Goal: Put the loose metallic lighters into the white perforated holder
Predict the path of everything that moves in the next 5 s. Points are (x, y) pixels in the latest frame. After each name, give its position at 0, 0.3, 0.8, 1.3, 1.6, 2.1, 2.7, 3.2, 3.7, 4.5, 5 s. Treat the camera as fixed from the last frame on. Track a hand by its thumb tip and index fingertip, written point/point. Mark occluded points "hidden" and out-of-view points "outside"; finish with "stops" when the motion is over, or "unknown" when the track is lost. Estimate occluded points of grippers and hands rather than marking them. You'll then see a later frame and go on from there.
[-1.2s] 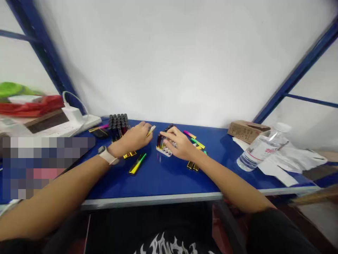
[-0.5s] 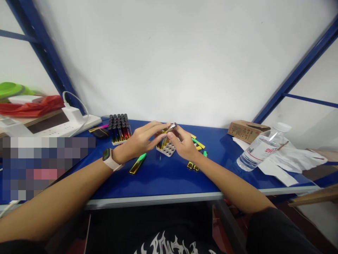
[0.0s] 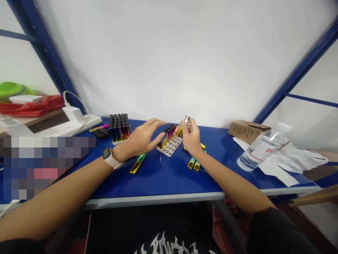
pink and gold lighter: hidden hidden hidden hidden hidden hidden (187, 132) (189, 128) (187, 130) (185, 127) (178, 131)
left hand: (164, 134)/(167, 125) (165, 139)/(168, 128) (166, 139)/(169, 129) (166, 140)/(169, 129) (166, 141)/(169, 128) (158, 132)/(161, 128) (158, 135)/(161, 132) (159, 136)/(161, 132) (159, 137)/(161, 133) (159, 138)/(162, 134) (154, 139)/(151, 143)
right hand: (181, 120)/(181, 126) (182, 117)/(179, 130) (183, 120)/(185, 133) unknown

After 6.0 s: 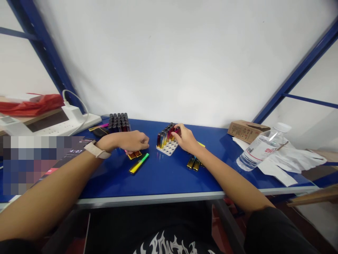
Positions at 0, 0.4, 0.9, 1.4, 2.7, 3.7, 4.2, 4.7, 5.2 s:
blue and gold lighter: hidden hidden (144, 142) (146, 140) (147, 139) (155, 122) (161, 137) (168, 135) (180, 135)
pink and gold lighter: (137, 153) (147, 152) stops
pink and gold lighter: (132, 155) (141, 155) stops
left hand: (150, 149)/(140, 149) (155, 143)/(147, 145) (152, 144)/(144, 140) (152, 143)/(148, 140) (149, 140)/(147, 136) (158, 125)/(155, 123) (165, 141)/(161, 136) (164, 136)/(162, 132) (161, 132)/(159, 132)
right hand: (172, 132)/(173, 130) (171, 133)/(172, 129) (171, 134)/(171, 127) (172, 134)/(172, 127) (171, 133)/(172, 130) (169, 135)/(167, 128) (162, 144)/(159, 137) (165, 138)/(163, 136) (177, 120)/(180, 137)

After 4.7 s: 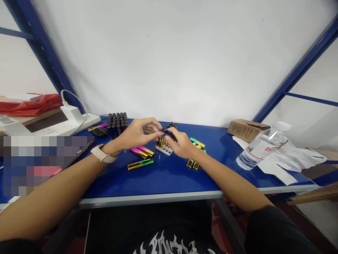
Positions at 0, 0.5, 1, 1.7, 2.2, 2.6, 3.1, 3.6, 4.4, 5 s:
blue and gold lighter: (168, 134) (179, 134) (179, 129) (182, 131) (179, 131) (176, 131) (172, 136) (171, 137) hidden hidden
pink and gold lighter: (146, 150) (146, 150) (146, 150) (146, 150) (146, 150) (146, 150) (149, 152) (149, 151) (160, 131) (162, 134)
left hand: (164, 135)/(162, 132) (161, 132)/(159, 132) (160, 131)/(159, 132) (159, 131)/(158, 132) (158, 132)/(157, 132) (152, 137)/(151, 140) (149, 154)/(150, 153) (149, 154)/(150, 153) (158, 135)/(154, 128) (162, 145)/(157, 135)
right hand: (165, 137)/(163, 136) (177, 120)/(180, 136) (172, 124)/(175, 130) (179, 120)/(177, 128) unknown

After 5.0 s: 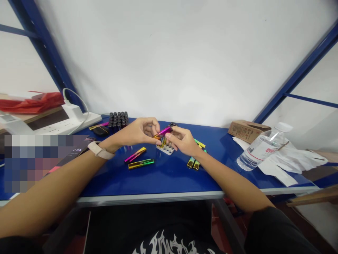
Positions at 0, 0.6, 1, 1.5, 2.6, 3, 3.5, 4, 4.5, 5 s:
pink and gold lighter: (163, 133) (176, 131) (180, 133) (180, 134) (175, 135) (171, 138) (169, 138) hidden hidden hidden
pink and gold lighter: (135, 155) (135, 155) (135, 155) (135, 155) (135, 155) (136, 156) (150, 149) (161, 127) (163, 128) (180, 127)
left hand: (162, 144)/(157, 134) (164, 140)/(157, 139) (164, 140)/(157, 140) (164, 139)/(157, 140) (151, 157)/(137, 151) (148, 156)/(137, 152) (158, 145)/(146, 146) (159, 124)/(156, 127) (161, 129)/(157, 128) (164, 141)/(157, 144)
right hand: (165, 134)/(163, 135) (168, 131)/(172, 130) (177, 122)/(177, 137) (176, 124)/(177, 136) (169, 131)/(174, 136) (164, 137)/(169, 137) (164, 140)/(169, 134) (168, 136)/(171, 132) (167, 136)/(169, 135) (179, 120)/(176, 124)

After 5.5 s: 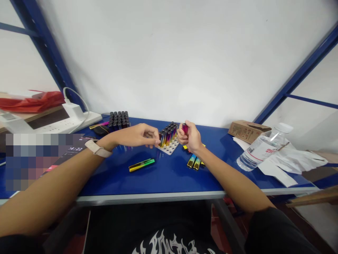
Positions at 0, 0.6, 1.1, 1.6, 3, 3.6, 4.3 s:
pink and gold lighter: (185, 130) (185, 130) (179, 135) (170, 140) hidden hidden hidden
green and gold lighter: (142, 165) (142, 165) (142, 165) (142, 165) (144, 159) (160, 144) (179, 126)
left hand: (162, 144)/(156, 147) (159, 148)/(157, 149) (157, 148)/(156, 150) (158, 148)/(156, 150) (151, 164)/(144, 157) (164, 148)/(161, 144) (164, 134)/(152, 130)
right hand: (183, 116)/(185, 132) (183, 119)/(182, 133) (170, 130)/(175, 139) (159, 141)/(169, 143) (165, 132)/(171, 136) (157, 145)/(162, 151) (172, 125)/(176, 126)

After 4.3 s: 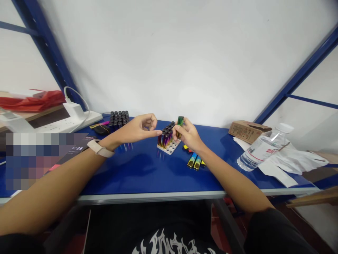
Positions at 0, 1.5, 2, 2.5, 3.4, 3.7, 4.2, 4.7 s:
white perforated holder: (169, 146) (157, 150) hidden hidden (155, 149) stops
green and gold lighter: (180, 126) hidden (182, 127) (182, 131) (183, 130) (182, 129) (178, 132) (174, 133)
left hand: (165, 134)/(153, 130) (165, 139)/(170, 129) unknown

